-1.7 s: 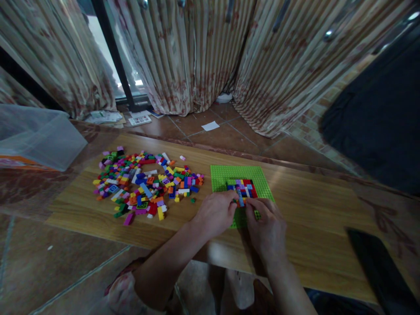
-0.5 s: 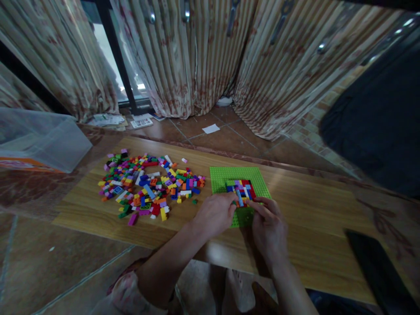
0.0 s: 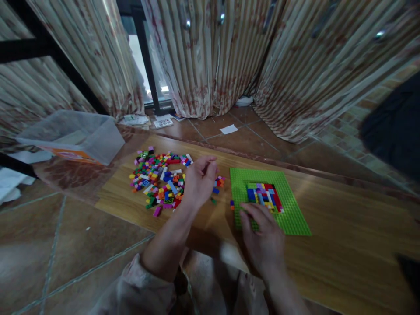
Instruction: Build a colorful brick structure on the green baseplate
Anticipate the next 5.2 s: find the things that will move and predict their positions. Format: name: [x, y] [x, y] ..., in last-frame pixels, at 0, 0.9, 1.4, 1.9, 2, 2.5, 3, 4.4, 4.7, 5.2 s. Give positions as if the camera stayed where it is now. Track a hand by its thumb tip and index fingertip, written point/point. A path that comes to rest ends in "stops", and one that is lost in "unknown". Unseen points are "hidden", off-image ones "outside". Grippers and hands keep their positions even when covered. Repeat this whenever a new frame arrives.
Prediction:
small purple brick: hidden [227, 202] [227, 202] [227, 202] [227, 202] [227, 202] [227, 202] hidden [270, 204] hidden
small blue and orange brick: [232, 205] [252, 203] hidden hidden hidden hidden hidden hidden hidden hidden
left hand: [216, 163]/[219, 160] [229, 183]/[234, 184] [253, 202]/[257, 203] [258, 209]/[261, 213] [258, 210]/[261, 213] [260, 212]/[267, 213] [260, 216]/[264, 217] [234, 181]/[240, 179] [240, 188]/[246, 186] [256, 204]/[262, 206]
right hand: [244, 212]/[240, 206] [256, 204]/[254, 200] [282, 212]/[275, 209] [271, 211]/[266, 200] [272, 211]/[267, 200] [274, 212]/[272, 202] [275, 213]/[272, 204] [233, 203]/[227, 203] [273, 207]/[270, 204] [275, 211]/[268, 208]

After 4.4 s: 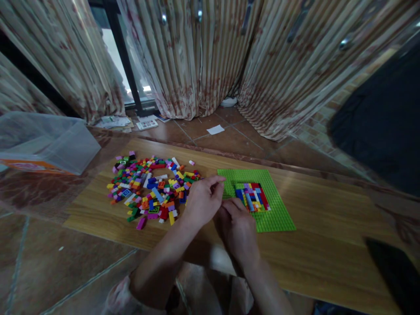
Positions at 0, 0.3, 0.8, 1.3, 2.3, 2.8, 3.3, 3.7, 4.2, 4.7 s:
left hand: [221, 184]/[228, 181] [228, 190]/[234, 187] [244, 205]/[250, 206] [246, 211]/[252, 205] [243, 210]/[251, 205] [235, 196]/[241, 190] [207, 175]/[211, 170] [216, 181]/[221, 175] [233, 198]/[238, 194] [237, 203]/[241, 200]
right hand: [222, 206]/[216, 207] [261, 207]/[257, 204] [263, 211]/[256, 208] [261, 208]/[256, 206] [255, 211]/[251, 204] [257, 210]/[252, 205] [205, 211]/[201, 204] [217, 205]/[213, 203] [266, 205]/[260, 199] [260, 205]/[256, 202]

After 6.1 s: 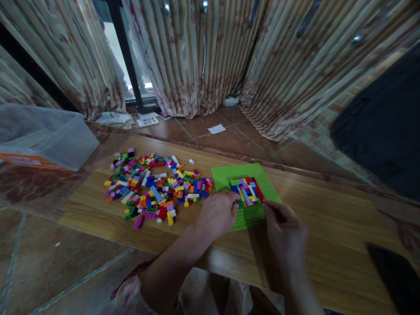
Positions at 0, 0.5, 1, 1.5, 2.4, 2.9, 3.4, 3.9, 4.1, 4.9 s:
green baseplate with brick structure: [247, 194] [247, 195] [248, 194] [258, 187] [252, 211] [248, 212] [247, 212] [248, 210] [247, 210] [243, 214]
left hand: [235, 205]/[240, 202] [235, 205]/[241, 202] [228, 192]/[234, 188] [224, 191]/[229, 187] [227, 238]/[238, 226] [226, 243]/[235, 229] [227, 245]/[236, 229] [231, 248]/[237, 236] [231, 249]/[233, 239] [220, 249]/[230, 240]
right hand: [266, 206]/[263, 203] [263, 209]/[254, 203] [238, 216]/[237, 208] [269, 222]/[257, 219] [276, 254]/[259, 240] [269, 255]/[256, 242] [268, 254]/[258, 243] [271, 253]/[262, 242] [272, 255]/[263, 243] outside/[266, 296]

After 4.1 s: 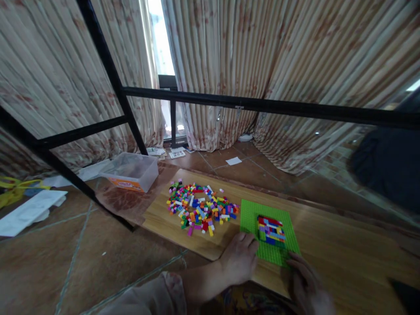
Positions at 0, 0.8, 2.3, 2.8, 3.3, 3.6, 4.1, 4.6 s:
small orange brick: hidden hidden [236, 216] [280, 250] [266, 235] hidden hidden hidden
left hand: [258, 259]/[259, 252] [250, 257]/[257, 252] unknown
right hand: [294, 274]/[286, 264] outside/[291, 303] [236, 218]/[235, 216] [282, 250]/[280, 247] [269, 239]/[266, 235] [266, 238]/[264, 236] [270, 245]/[264, 236] [267, 253]/[260, 236]

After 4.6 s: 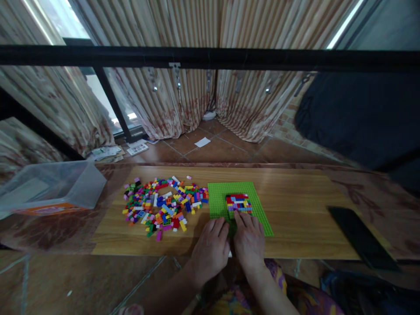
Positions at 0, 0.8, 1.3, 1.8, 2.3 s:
small yellow brick: hidden [189, 215] [196, 215] [204, 215] [239, 211]
right hand: [241, 227]/[233, 212] [214, 231]/[210, 225] [195, 214]/[193, 216] [210, 217]/[205, 214] [242, 214]/[240, 212]

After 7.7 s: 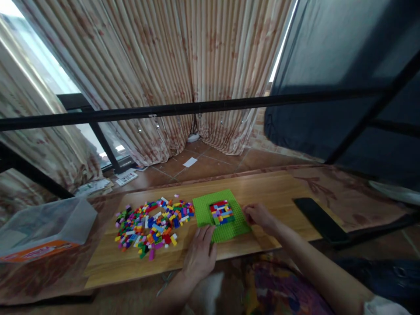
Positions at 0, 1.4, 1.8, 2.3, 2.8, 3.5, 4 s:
violet brick: hidden hidden [240, 209] [223, 215] [219, 216] [226, 217] [226, 217]
left hand: [213, 244]/[216, 227] [230, 229]/[230, 209] [217, 234]/[214, 212] [215, 237]/[214, 218] [215, 237]/[215, 221] stops
right hand: [242, 208]/[241, 213] [233, 209]/[234, 211] [240, 212]/[235, 212] [224, 218]/[225, 219] [223, 219]/[223, 217] [229, 220]/[228, 220] [227, 219]/[229, 222]

